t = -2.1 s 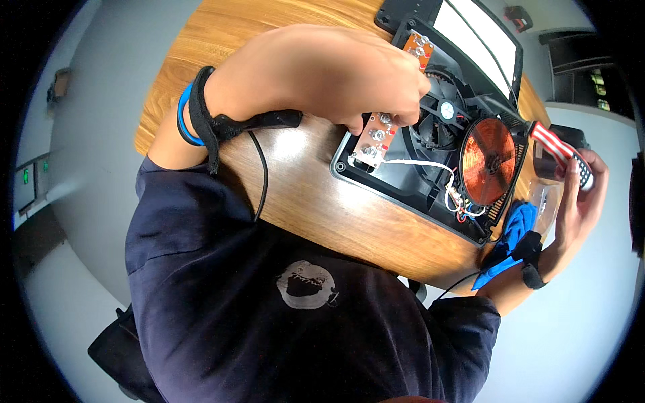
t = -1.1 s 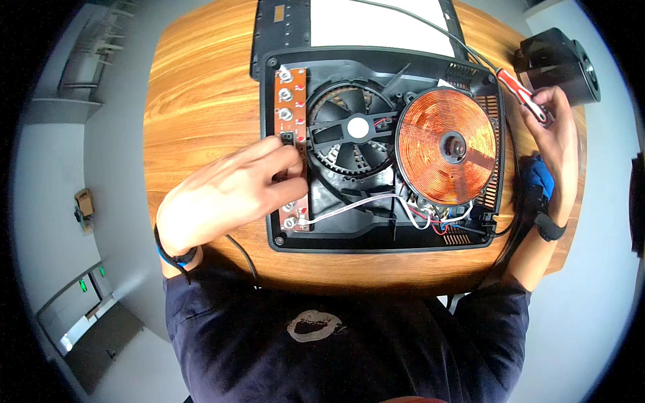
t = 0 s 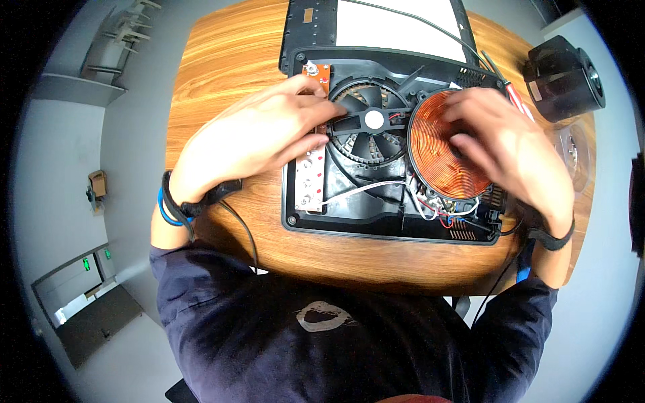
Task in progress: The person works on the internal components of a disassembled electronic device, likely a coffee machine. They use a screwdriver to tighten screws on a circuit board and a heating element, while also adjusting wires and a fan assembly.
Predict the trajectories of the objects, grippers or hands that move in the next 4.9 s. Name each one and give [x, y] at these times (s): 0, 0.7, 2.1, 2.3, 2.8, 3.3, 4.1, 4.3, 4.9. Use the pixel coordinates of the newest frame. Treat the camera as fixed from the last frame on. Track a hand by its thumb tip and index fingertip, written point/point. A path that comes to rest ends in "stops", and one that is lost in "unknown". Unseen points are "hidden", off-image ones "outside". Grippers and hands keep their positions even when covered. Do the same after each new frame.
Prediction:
black cooling fan with bracket: [374, 119] [367, 119] [370, 128] [371, 127] [369, 131] [363, 130] [378, 143] stops
round copper induction coil: [453, 143] [453, 143] [453, 143] [453, 143] [453, 143] [443, 154] [466, 145] stops
left hand: [319, 143]/[335, 112] [319, 132]/[337, 116] [299, 148]/[325, 130] [298, 152]/[322, 133] [297, 159]/[318, 141] [296, 156]/[316, 145] [374, 143]/[383, 109] [386, 136]/[388, 108] [408, 111]/[405, 75]
right hand: [461, 137]/[464, 120] [387, 120]/[364, 107] [386, 132]/[354, 117] [389, 129]/[357, 115] [388, 136]/[353, 127] [399, 134]/[382, 86] [457, 141]/[451, 91] [458, 138]/[456, 95] [449, 131]/[445, 91]

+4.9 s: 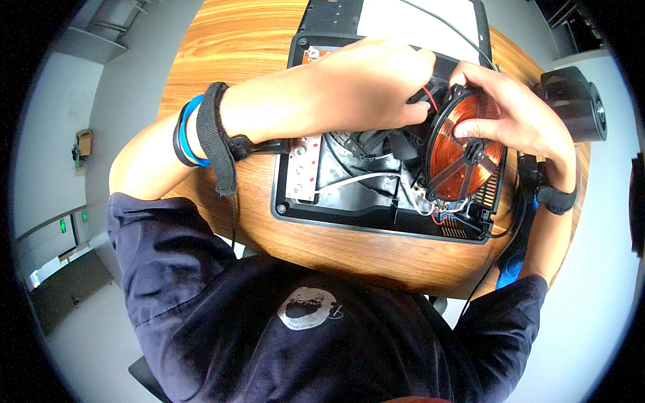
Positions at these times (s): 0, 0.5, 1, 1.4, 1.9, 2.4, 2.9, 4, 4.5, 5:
black cooling fan with bracket: [381, 132] [367, 125] [368, 117] [363, 113] [360, 122] [364, 116] [365, 113] [367, 110] [368, 106] [367, 102]
round copper induction coil: [468, 147] [451, 144] stops
left hand: [418, 106]/[421, 72] [385, 103]/[387, 69] [376, 101]/[379, 68] [322, 142]/[355, 106] [317, 147]/[358, 115] [319, 148]/[362, 107] [320, 150]/[357, 108] [323, 149]/[352, 107] [345, 130]/[364, 88] [290, 119]/[330, 87]
right hand: [455, 132]/[457, 94] [446, 132]/[433, 83] [405, 116]/[405, 79] [400, 112]/[400, 89] [403, 103]/[400, 90] [398, 103]/[402, 88] [402, 106]/[406, 87] [401, 106]/[402, 83] [405, 116]/[399, 88] [398, 142]/[376, 112]

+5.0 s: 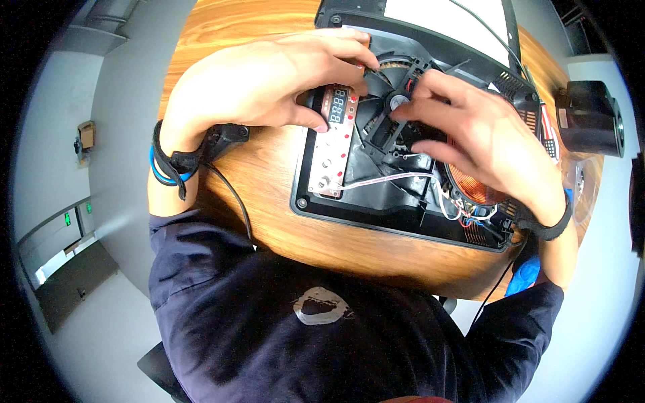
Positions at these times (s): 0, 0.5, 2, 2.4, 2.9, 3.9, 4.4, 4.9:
left hand: [313, 117]/[358, 83] [328, 122]/[355, 79] [313, 138]/[386, 116] [313, 141]/[387, 120] [316, 139]/[390, 117] [328, 140]/[391, 106] [328, 135]/[392, 104] [323, 133]/[396, 120]
right hand: [430, 148]/[409, 116] [422, 130]/[392, 127] [434, 136]/[404, 97] [438, 129]/[407, 94] [448, 98]/[429, 57] [435, 73]/[425, 50] [434, 73]/[424, 50] [464, 148]/[434, 122]

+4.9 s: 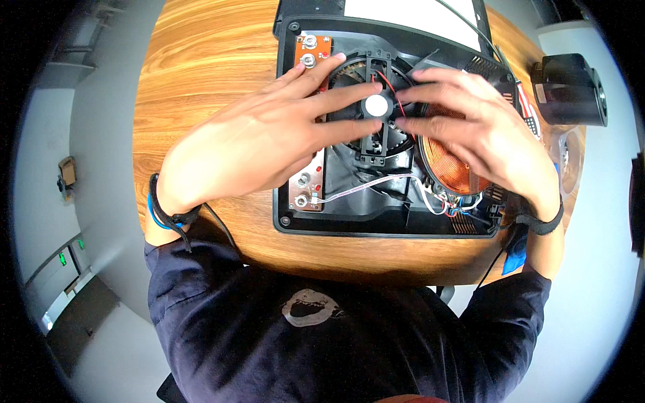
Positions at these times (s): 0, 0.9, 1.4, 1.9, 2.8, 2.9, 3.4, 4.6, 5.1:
left hand: [297, 146]/[370, 123] [303, 157]/[344, 146] [314, 164]/[344, 149] [318, 168]/[343, 151] [310, 165]/[335, 150] [311, 164]/[336, 149] [309, 163]/[336, 149] [320, 167]/[345, 150] [319, 168]/[347, 151]
right hand: [442, 142]/[409, 119] [457, 151]/[438, 123] [572, 142]/[572, 145] [551, 149]/[551, 140] [553, 152]/[553, 146] [554, 150]/[555, 145] [554, 152]/[553, 145] [568, 153]/[573, 156] [563, 148]/[565, 145]

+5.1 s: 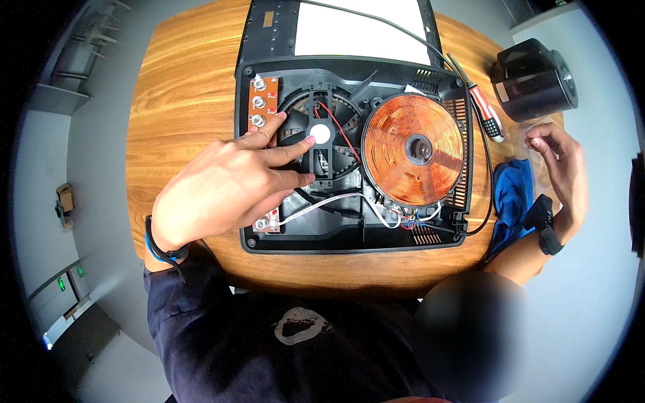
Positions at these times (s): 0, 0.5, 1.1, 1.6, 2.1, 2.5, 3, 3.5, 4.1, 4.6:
screwdriver with stars-and-stripes handle: [479, 98] [479, 98] [479, 98] [478, 96] [485, 101] [480, 102] [432, 146] [429, 150] [424, 150] [420, 152]
small silver screw: [527, 141] [447, 147] [398, 158] [304, 116] [297, 119] [302, 111] [327, 135] [327, 138] [325, 136] [329, 145]
left hand: [277, 195]/[302, 178] [318, 165]/[353, 129] [382, 175]/[374, 163] [291, 122]/[289, 116] [285, 124]/[289, 116] [291, 118]/[298, 104] [316, 142]/[315, 132] [314, 141]/[317, 131] [309, 142]/[313, 130] [310, 152]/[312, 142]
right hand: [530, 142]/[533, 138] [444, 153]/[465, 129] [409, 182]/[412, 167] [480, 115]/[490, 102] [487, 113]/[490, 98] [478, 116]/[483, 95] [441, 158]/[443, 128] [439, 161]/[440, 131] [430, 165]/[431, 133] [431, 161]/[428, 141]

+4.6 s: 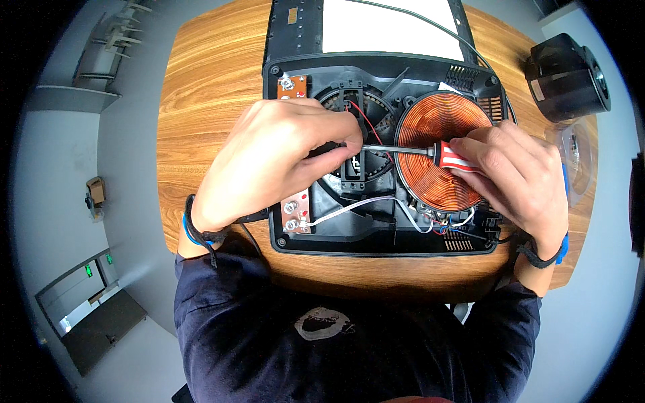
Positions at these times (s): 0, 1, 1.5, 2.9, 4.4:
screwdriver with stars-and-stripes handle: [453, 155] [435, 77] [412, 66] [364, 58] [333, 48]
small silver screw: [359, 147] [356, 81] [346, 83] [326, 86] [311, 89]
left hand: [340, 153]/[342, 143] [325, 174]/[358, 139] [328, 173]/[359, 140] [328, 170]/[357, 138] [332, 169]/[360, 138]
right hand: [465, 165]/[461, 144] [460, 93]/[459, 74] [444, 78]/[434, 55] [411, 61]/[382, 35] [366, 45]/outside

